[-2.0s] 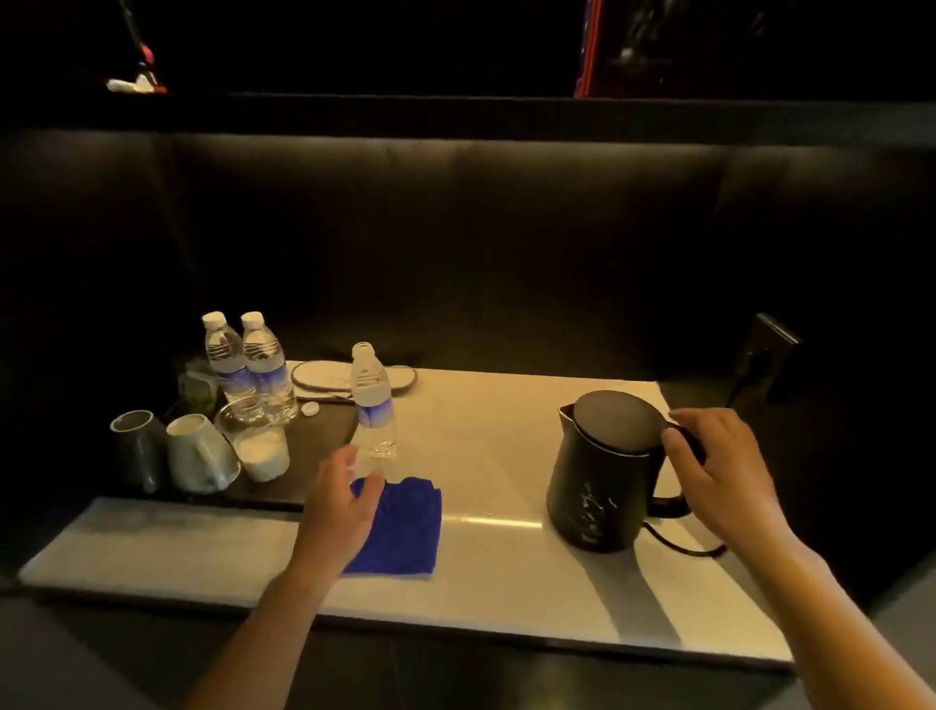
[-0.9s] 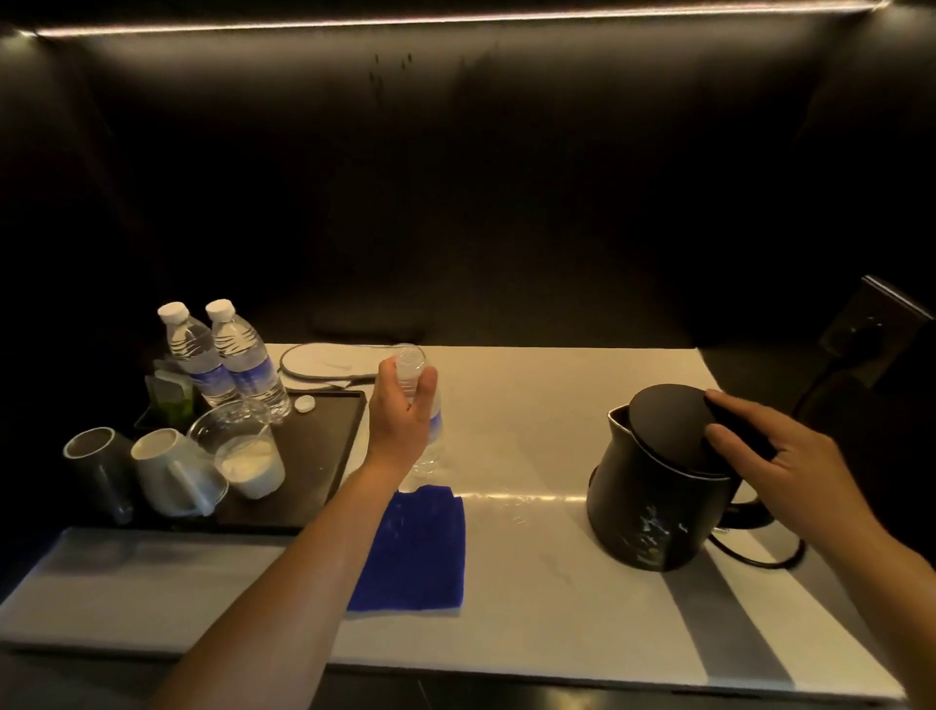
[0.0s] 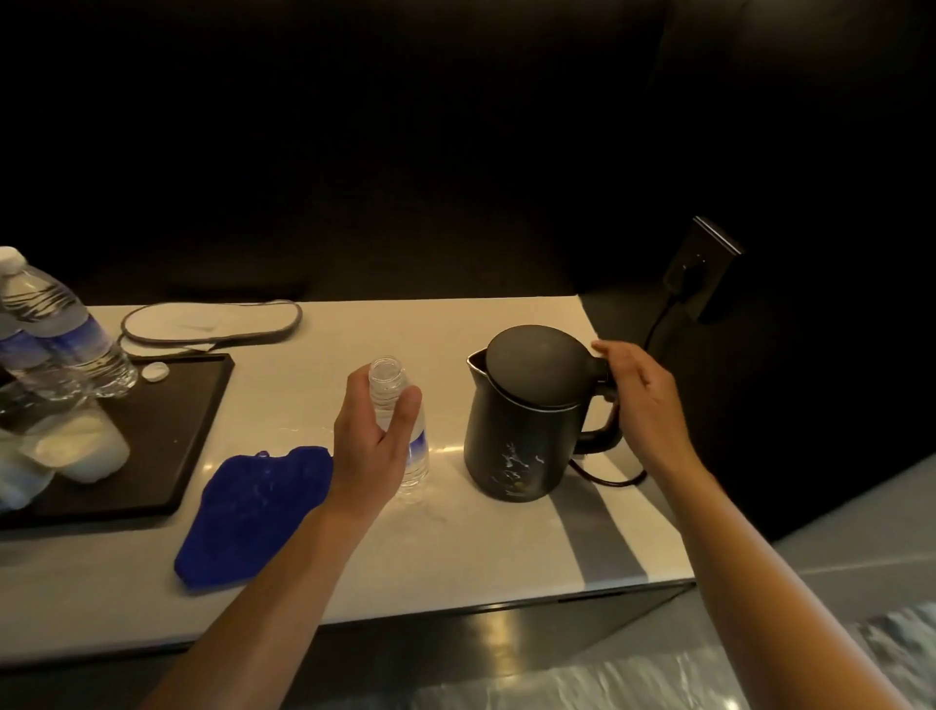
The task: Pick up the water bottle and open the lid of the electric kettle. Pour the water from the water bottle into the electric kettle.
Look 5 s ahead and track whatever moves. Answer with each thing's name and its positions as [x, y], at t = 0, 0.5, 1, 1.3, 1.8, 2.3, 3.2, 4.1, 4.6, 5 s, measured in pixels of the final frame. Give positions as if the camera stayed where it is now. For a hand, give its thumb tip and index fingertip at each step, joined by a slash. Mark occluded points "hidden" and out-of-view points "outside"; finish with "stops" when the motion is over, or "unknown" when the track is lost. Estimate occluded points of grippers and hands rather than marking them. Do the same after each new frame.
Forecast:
uncapped clear water bottle: [398, 426] [401, 423] [398, 421] [396, 418] [394, 393] [411, 395] [405, 382] [397, 364] [396, 352] [394, 351]
left hand: [411, 392]/[386, 363] [414, 394]/[380, 369] [423, 398]/[373, 375] [426, 407]/[373, 382] [424, 382]/[381, 348] [464, 387]/[442, 336] [468, 376]/[454, 328] [472, 368]/[455, 322] [473, 366]/[462, 314] [470, 363]/[460, 313]
right hand: [613, 349]/[587, 353] [635, 368]/[606, 388] [599, 341]/[601, 303] [567, 352]/[584, 297] [614, 345]/[589, 334] [611, 350]/[581, 330] [607, 365]/[588, 376] [601, 371]/[592, 381] [608, 370]/[592, 381] [610, 372]/[592, 379]

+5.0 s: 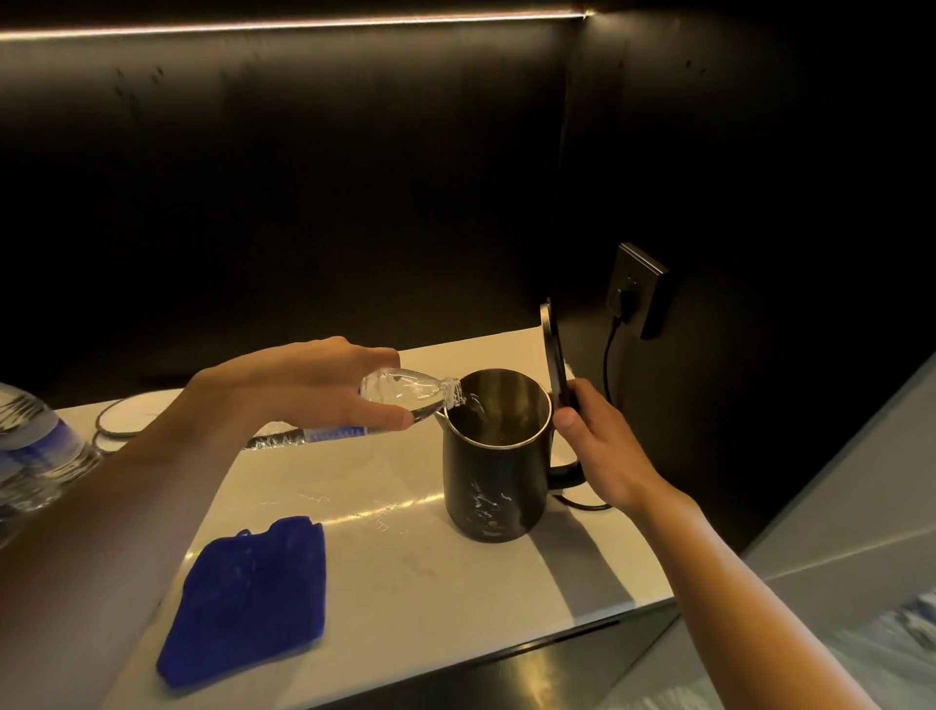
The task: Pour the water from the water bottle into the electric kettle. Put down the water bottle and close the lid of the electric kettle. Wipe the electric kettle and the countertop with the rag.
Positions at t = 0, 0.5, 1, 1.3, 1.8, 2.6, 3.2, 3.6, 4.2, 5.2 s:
uncapped clear water bottle: [351, 413] [349, 415] [360, 444] [338, 426] [278, 435] stops
black electric kettle: [497, 457] [497, 457] [492, 457] [489, 457] [478, 458] [475, 450] [480, 456] stops
blue rag: [247, 602] [247, 602] [247, 602] [247, 602] [247, 602] [233, 598] [235, 597] [260, 608] [442, 494] [442, 477]
left hand: [421, 415]/[412, 366] [419, 416]/[412, 369] [414, 418]/[405, 381] [357, 397]/[340, 375] [296, 415]/[256, 397] [308, 550]/[283, 535] [312, 563]/[285, 530] [318, 559]/[313, 550] [463, 462]/[432, 428] [446, 448]/[435, 417]
right hand: [551, 404]/[547, 410] [549, 401]/[546, 410] [547, 406]/[540, 408] [561, 391]/[568, 338] [542, 356]/[544, 304] [453, 405]/[471, 346] [459, 408]/[472, 358] [470, 405]/[484, 360] stops

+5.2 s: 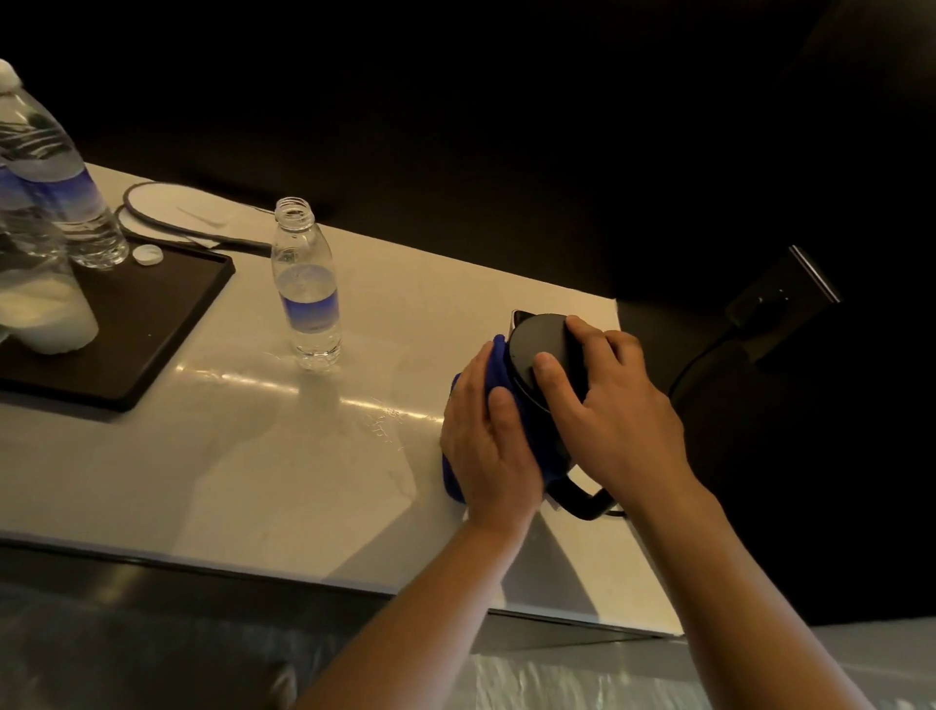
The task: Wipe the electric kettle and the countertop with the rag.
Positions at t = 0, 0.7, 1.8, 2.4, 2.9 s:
blue rag: [497, 425] [495, 394] [418, 445] [197, 466] [213, 426]
left hand: [493, 387]/[492, 348] [520, 351]/[512, 315] [442, 406]/[450, 439] [284, 469]/[287, 418] [310, 417]/[295, 365]
right hand: [547, 356]/[574, 312] [550, 357]/[573, 316] [559, 361]/[548, 312] [558, 366]/[548, 313] [557, 368]/[551, 304]

